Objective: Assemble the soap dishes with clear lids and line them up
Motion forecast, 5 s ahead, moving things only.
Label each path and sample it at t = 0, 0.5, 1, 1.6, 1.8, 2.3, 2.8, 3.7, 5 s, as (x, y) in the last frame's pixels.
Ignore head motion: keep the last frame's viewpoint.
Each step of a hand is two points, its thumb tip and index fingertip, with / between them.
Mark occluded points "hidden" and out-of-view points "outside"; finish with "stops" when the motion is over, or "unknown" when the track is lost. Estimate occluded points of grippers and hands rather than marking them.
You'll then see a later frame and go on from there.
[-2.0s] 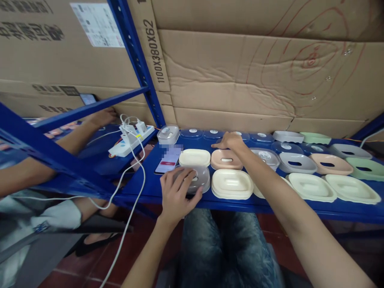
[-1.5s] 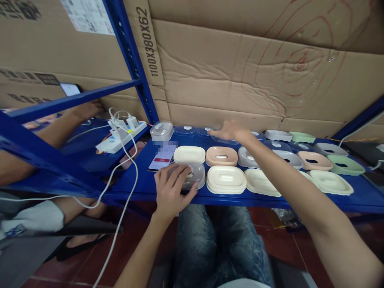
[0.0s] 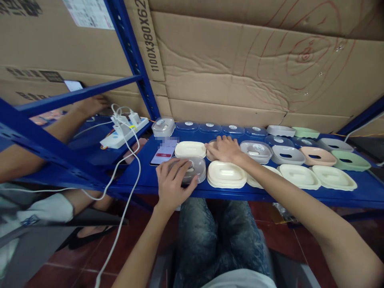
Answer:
grey soap dish with clear lid: (190, 170) (191, 168) (191, 167) (191, 123) (196, 131) (198, 137) (197, 137) (197, 137) (192, 135)
pink soap dish: (220, 152) (222, 152) (222, 150) (225, 137) (228, 141) (226, 140) stops
clear lid with sticker: (220, 149) (222, 148) (221, 146) (225, 133) (228, 137) (226, 136) stops
grey soap dish with clear lid: (256, 151) (256, 151) (256, 151) (256, 151) (256, 151) (256, 151) (256, 151) (256, 151) (250, 138)
left hand: (194, 174)/(194, 165) (196, 176)/(195, 160) (188, 177)/(193, 154) (193, 133)/(191, 113) (197, 140)/(200, 123) (199, 146)/(201, 128) (209, 139)/(207, 127) (207, 139)/(207, 128) (218, 142)/(223, 134)
right hand: (205, 144)/(217, 141) (211, 155)/(215, 136) (220, 159)/(216, 144) (222, 145)/(223, 130) (223, 148)/(224, 135) (221, 147)/(224, 134) (218, 147)/(220, 131) (218, 146)/(219, 131) (247, 149)/(246, 131)

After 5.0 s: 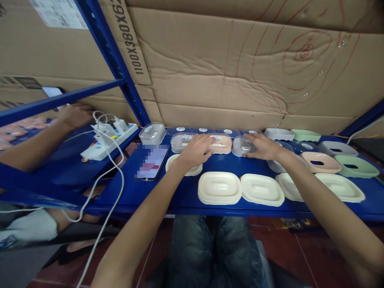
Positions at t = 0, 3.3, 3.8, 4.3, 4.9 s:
right hand: (243, 156)/(242, 136) (242, 155)/(240, 135) (242, 155)/(240, 135) (240, 153)/(239, 134) (260, 195)/(252, 168)

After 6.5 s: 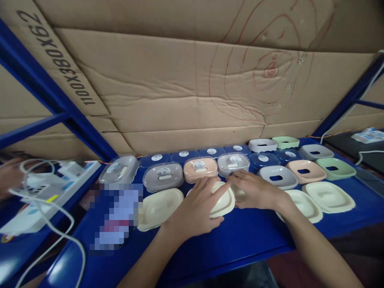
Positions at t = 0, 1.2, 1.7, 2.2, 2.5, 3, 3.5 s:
cream soap dish base: (243, 190) (222, 184) (213, 175) (214, 178) (212, 175) (209, 181) (209, 183)
lavender slotted soap dish shell: (262, 145) (262, 145) (261, 146) (262, 140) (263, 137) (210, 169) (209, 171)
left hand: (218, 216)/(232, 186) (223, 182)/(221, 171) (207, 171)/(209, 162) (204, 168)/(211, 160) (201, 166)/(207, 160) (190, 158)/(205, 161) (211, 177)/(205, 169)
right hand: (236, 204)/(227, 186) (218, 206)/(212, 171) (254, 149)/(253, 143) unknown

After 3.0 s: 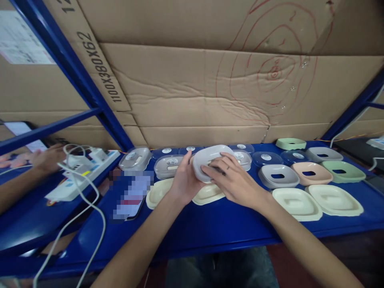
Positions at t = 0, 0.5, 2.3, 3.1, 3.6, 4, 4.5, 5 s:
left hand: (195, 149)/(208, 153) (212, 165)/(208, 159) (211, 160)/(205, 155) (212, 161)/(205, 156) (212, 162)/(207, 159) (210, 160)/(207, 158) (205, 155)/(207, 153) (205, 153)/(208, 153)

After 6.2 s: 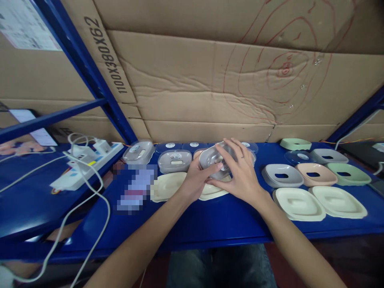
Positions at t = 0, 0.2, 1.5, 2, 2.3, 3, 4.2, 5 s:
cream soap dish base: (213, 190) (213, 190) (213, 190) (213, 190) (213, 190) (215, 182) (222, 160) (209, 160)
lavender slotted soap dish shell: (215, 160) (220, 155) (275, 152) (270, 157) stops
clear lid with sticker: (220, 161) (225, 159) (274, 149) (269, 153) (268, 153) (272, 154) stops
grey slotted soap dish shell: (282, 175) (282, 175) (282, 175) (282, 175) (282, 175) (282, 175) (247, 172) (223, 169)
left hand: (223, 160)/(217, 151) (225, 165)/(215, 151) (228, 162)/(226, 161) (222, 158)/(223, 161) (220, 156)/(220, 160) (229, 190)/(228, 172) (230, 170)/(221, 146) (217, 154)/(215, 155)
right hand: (208, 180)/(214, 145) (230, 160)/(232, 136) (279, 130)/(281, 145) (266, 144)/(274, 149) (265, 145)/(274, 151) (280, 161)/(287, 157) (231, 189)/(250, 150) (214, 196)/(225, 144)

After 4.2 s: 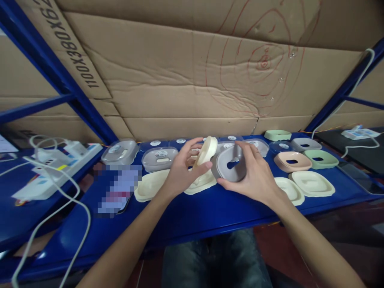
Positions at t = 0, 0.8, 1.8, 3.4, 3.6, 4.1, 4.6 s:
cream soap dish base: (206, 154) (194, 155) (206, 163) (194, 154) (194, 155) (195, 155) (208, 157)
grey slotted soap dish shell: (230, 163) (206, 161) (207, 154) (192, 147) (193, 147) (194, 149) (207, 152)
clear lid with sticker: (283, 146) (283, 146) (283, 146) (276, 145) (277, 146) (283, 141) (225, 150)
left hand: (213, 162)/(204, 140) (200, 148)/(200, 150) (205, 157)/(204, 148) (187, 145)/(183, 137) (188, 146)/(185, 138) (186, 144)/(187, 141) (198, 145)/(203, 145)
right hand: (216, 181)/(233, 143) (199, 189)/(206, 137) (218, 144)/(219, 142) (270, 148)/(279, 141) (270, 152)/(280, 144) (273, 140)/(289, 137) (210, 168)/(227, 128)

